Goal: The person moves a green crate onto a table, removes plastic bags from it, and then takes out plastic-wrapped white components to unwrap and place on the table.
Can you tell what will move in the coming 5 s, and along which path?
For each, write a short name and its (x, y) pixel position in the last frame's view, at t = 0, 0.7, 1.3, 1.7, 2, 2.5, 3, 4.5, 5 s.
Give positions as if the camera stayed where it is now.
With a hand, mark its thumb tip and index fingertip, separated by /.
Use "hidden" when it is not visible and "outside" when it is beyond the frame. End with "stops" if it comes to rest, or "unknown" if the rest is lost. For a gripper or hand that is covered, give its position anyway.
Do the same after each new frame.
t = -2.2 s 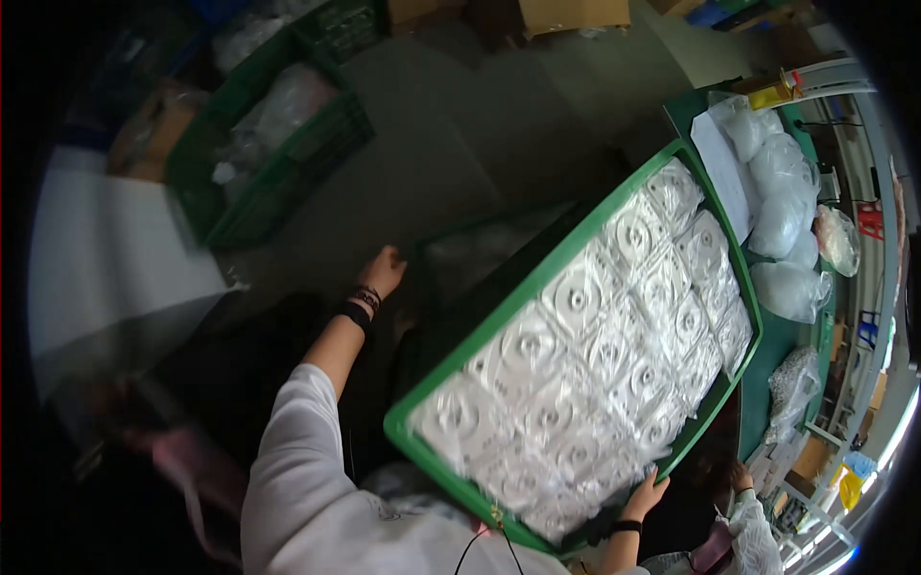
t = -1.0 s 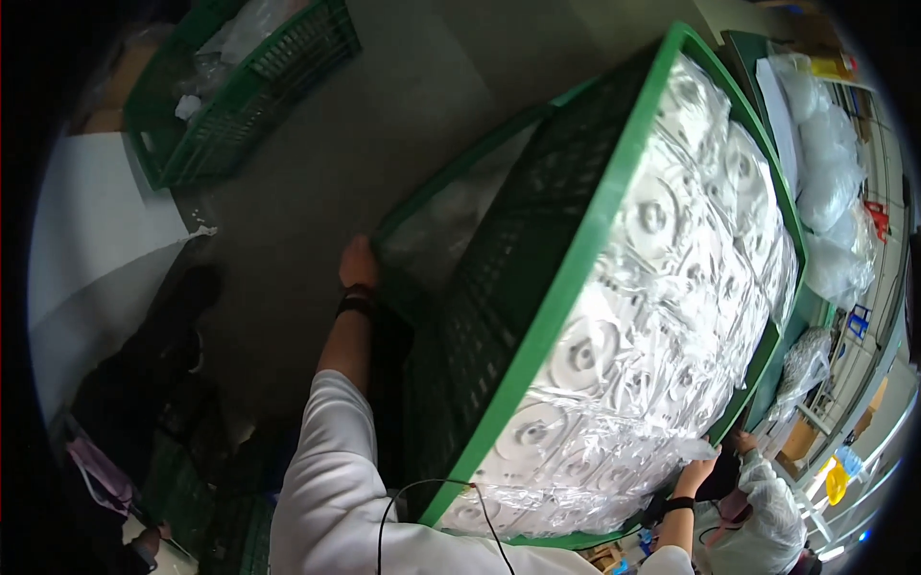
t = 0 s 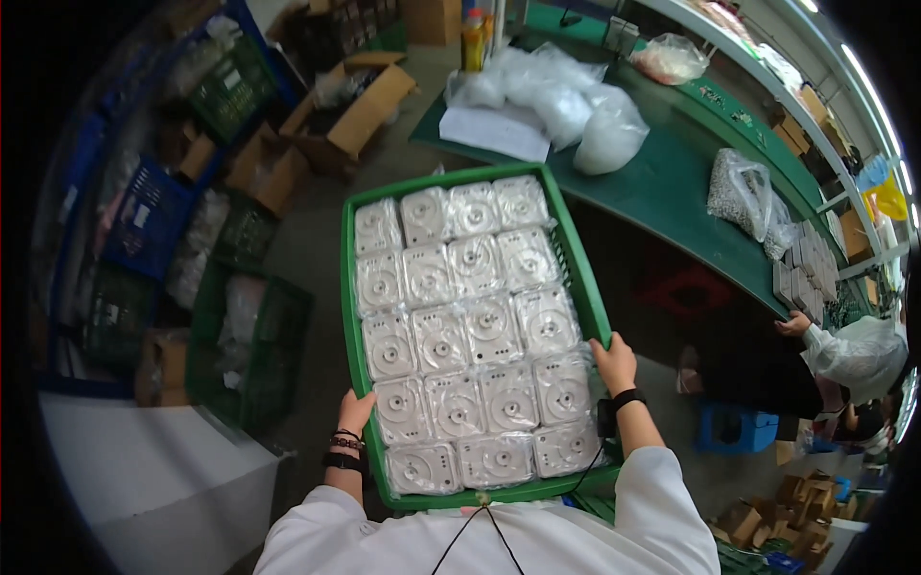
green crate of white components: (468, 331) (493, 293) (479, 328) (471, 334) (445, 328) (474, 300) (510, 304) (507, 276) (521, 259)
left hand: (374, 395)/(367, 391) (373, 324)/(376, 320) (366, 340)/(359, 333) (382, 351)/(374, 341) (389, 357)/(378, 344) (378, 329)/(385, 319) (361, 195)/(362, 198) (475, 134)/(482, 127) (465, 130)/(469, 122)
right hand: (593, 341)/(609, 345) (602, 348)/(615, 356) (588, 375)/(600, 381) (610, 392)/(613, 398) (547, 500)/(542, 505) (462, 456)/(458, 438) (432, 450)/(432, 462) (415, 429)/(412, 436) (401, 424)/(397, 438)

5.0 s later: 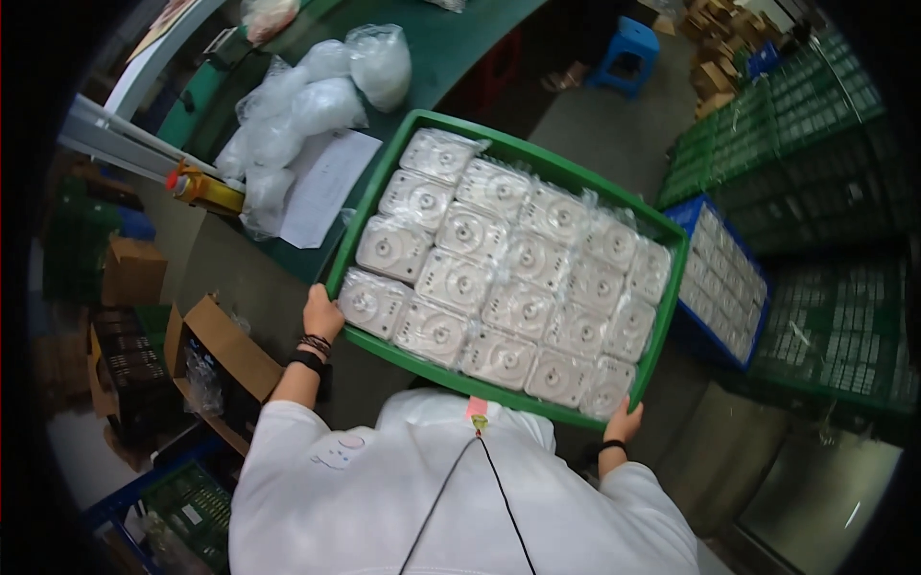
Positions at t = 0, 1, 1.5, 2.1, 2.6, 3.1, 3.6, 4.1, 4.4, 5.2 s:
green crate of white components: (504, 266) (519, 260) (576, 267) (650, 308) (607, 298) (585, 348) (584, 330) (546, 288) (561, 277) (593, 264)
left hand: (336, 302)/(327, 296) (340, 287)/(333, 272) (369, 281)/(353, 269) (672, 347)/(672, 328) (670, 349)/(668, 329) (684, 370)/(670, 359) (691, 370)/(673, 364) (640, 246)/(626, 252) (655, 243)/(640, 245) (652, 225)/(649, 238)
right hand: (629, 397)/(637, 401) (632, 387)/(641, 394) (644, 374)/(653, 379) (686, 402)/(686, 394) (728, 370)/(725, 372) (688, 235)/(683, 228) (667, 254)/(651, 246) (692, 179)/(687, 179) (699, 185)/(696, 184) (509, 161)/(509, 167)

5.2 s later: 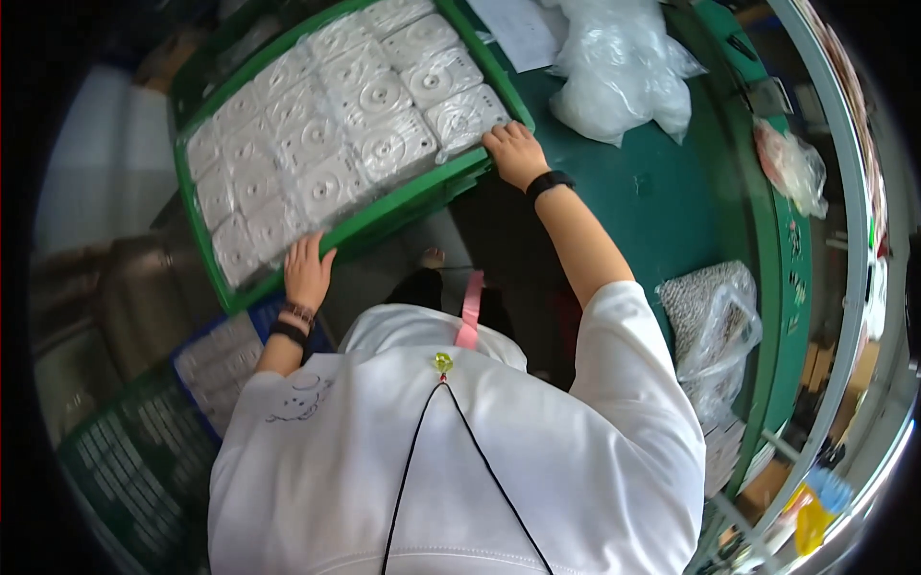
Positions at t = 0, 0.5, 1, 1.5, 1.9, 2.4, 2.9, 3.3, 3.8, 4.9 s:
green crate of white components: (338, 144) (345, 150) (346, 153) (347, 152) (357, 203) stops
bunch of clear plastic bags: (468, 122) (468, 122) (468, 122) (468, 122) (468, 122) (468, 122) (508, 177) (502, 182) (508, 188) (511, 132)
left hand: (328, 251)/(318, 235) (336, 253)/(325, 242) (297, 286)/(297, 275) (344, 289)/(335, 279) (410, 230)/(390, 210) (518, 139)/(512, 125) (514, 130)/(510, 127) (436, 156)/(428, 148) (471, 182)/(453, 159) (393, 222)/(376, 220)
right hand: (496, 150)/(489, 144) (504, 164)/(497, 159) (487, 249)/(484, 232) (526, 197)/(517, 180) (611, 270)/(609, 261) (594, 270)/(592, 262) (534, 136)/(539, 126) (536, 148)/(541, 139) (555, 152)/(558, 146) (504, 93)/(499, 97)

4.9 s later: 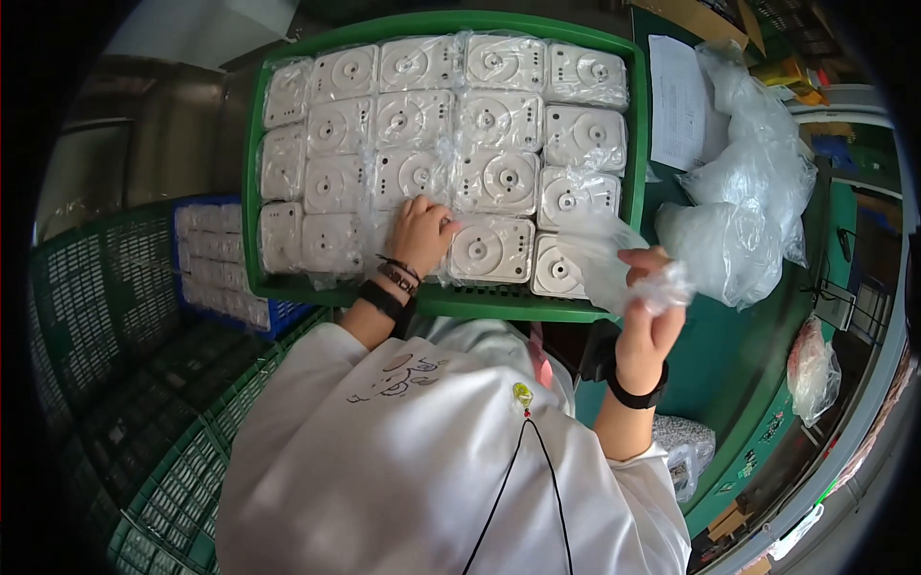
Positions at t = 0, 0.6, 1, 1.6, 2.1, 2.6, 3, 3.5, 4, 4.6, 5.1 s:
bunch of clear plastic bags: (622, 266) (615, 339) (514, 279) (442, 239) (438, 224) (293, 269) (315, 224) (361, 235) (355, 243) (346, 227) (263, 279)
white square plastic component: (281, 237) (281, 237) (281, 237) (281, 237) (281, 237) (281, 237) (281, 237) (298, 244) (268, 261) (273, 231) (280, 220)
white square plastic component: (332, 243) (332, 243) (332, 243) (332, 243) (332, 243) (332, 243) (332, 243) (332, 243) (332, 243) (332, 243) (346, 259)
left hand: (459, 226)/(445, 214) (423, 256)/(414, 248) (402, 271)/(399, 261) (360, 265)/(352, 260) (337, 268)/(327, 268) (367, 278)/(350, 254) (307, 280)/(299, 262) (289, 233)/(287, 228) (233, 236)/(235, 233) (248, 226)/(256, 227) (225, 251)/(220, 250)
right hand: (649, 290)/(642, 274) (602, 343)/(612, 328) (448, 273)/(437, 250) (388, 277)/(369, 262) (389, 280)/(382, 273) (329, 253)/(320, 245) (447, 237)/(434, 206) (340, 288)/(327, 277) (361, 264)/(339, 251) (312, 255)/(296, 240) (261, 302)/(248, 300)

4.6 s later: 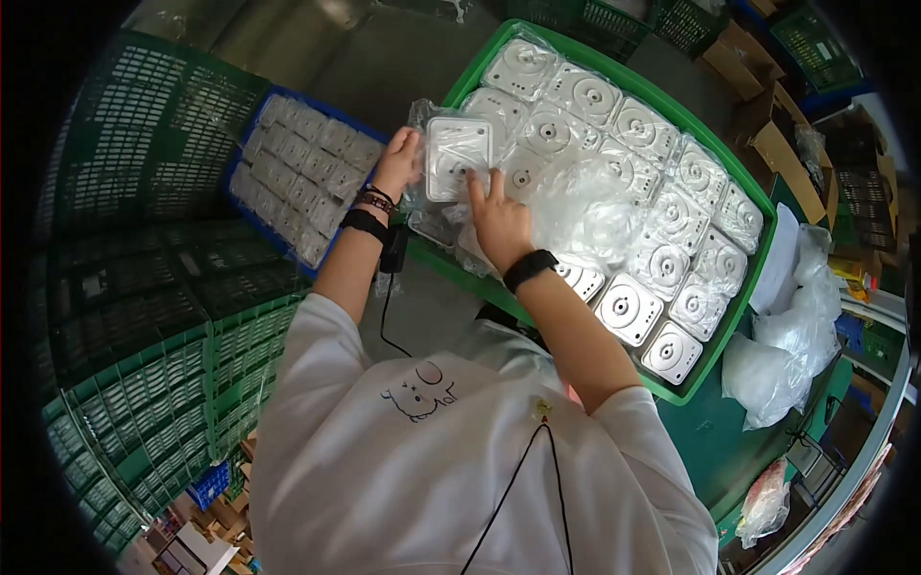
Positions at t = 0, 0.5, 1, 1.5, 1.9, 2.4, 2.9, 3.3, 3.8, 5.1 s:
bunch of clear plastic bags: (583, 213) (507, 204) (760, 285) (709, 361) (668, 355) (700, 372) (726, 451) (726, 446) (728, 454) (720, 362)
white square plastic component: (476, 244) (495, 248) (511, 251) (494, 248) (522, 293) (539, 234) stops
white square plastic component: (698, 309) (698, 309) (698, 309) (698, 309) (698, 309) (698, 309) (698, 309) (722, 284) (725, 264) (701, 281)
left hand: (415, 133)/(422, 141) (394, 139)/(386, 134) (477, 272)/(460, 265) (418, 241)/(418, 245) (545, 245)/(536, 240) (604, 225)/(615, 207) (657, 249)/(668, 240) (717, 293)/(726, 285) (756, 253)/(756, 251) (706, 237)/(700, 239)
right hand: (485, 208)/(478, 184) (432, 220)/(420, 208) (784, 369)/(803, 376) (741, 382)/(763, 373) (630, 361)/(674, 322) (721, 442)/(737, 415) (731, 497)/(740, 499) (728, 469)/(745, 464) (725, 474)/(743, 466) (708, 285)/(731, 266)

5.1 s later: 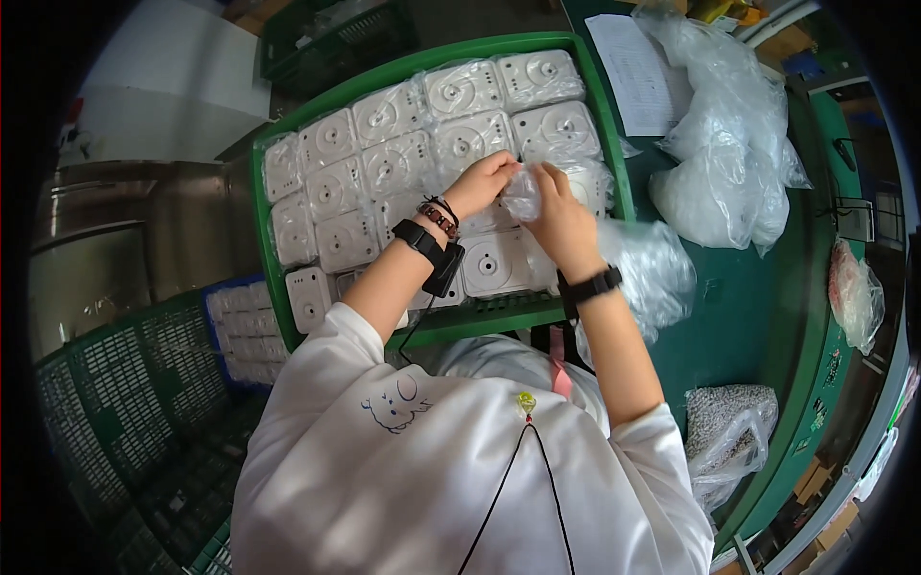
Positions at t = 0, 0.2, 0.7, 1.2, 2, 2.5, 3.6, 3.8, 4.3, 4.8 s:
bunch of clear plastic bags: (626, 266) (618, 236) (605, 199) (559, 203) (507, 233) (395, 215) (457, 250) (446, 258) (389, 243) (339, 209)
left hand: (511, 167)/(511, 173) (467, 179)/(466, 173) (444, 199)/(434, 182) (419, 161)/(424, 166) (458, 209)/(464, 181) (436, 227)/(449, 189) (386, 215)/(375, 206) (386, 215)/(376, 213) (347, 197)/(346, 195) (339, 275)/(331, 275)
right hand: (543, 210)/(545, 171) (537, 185)/(532, 168) (520, 173)/(517, 154) (471, 192)/(465, 170) (462, 170)/(461, 159) (401, 139)/(392, 126) (477, 245)/(476, 239) (460, 237)/(455, 228) (395, 233)/(384, 208) (333, 189)/(307, 152)

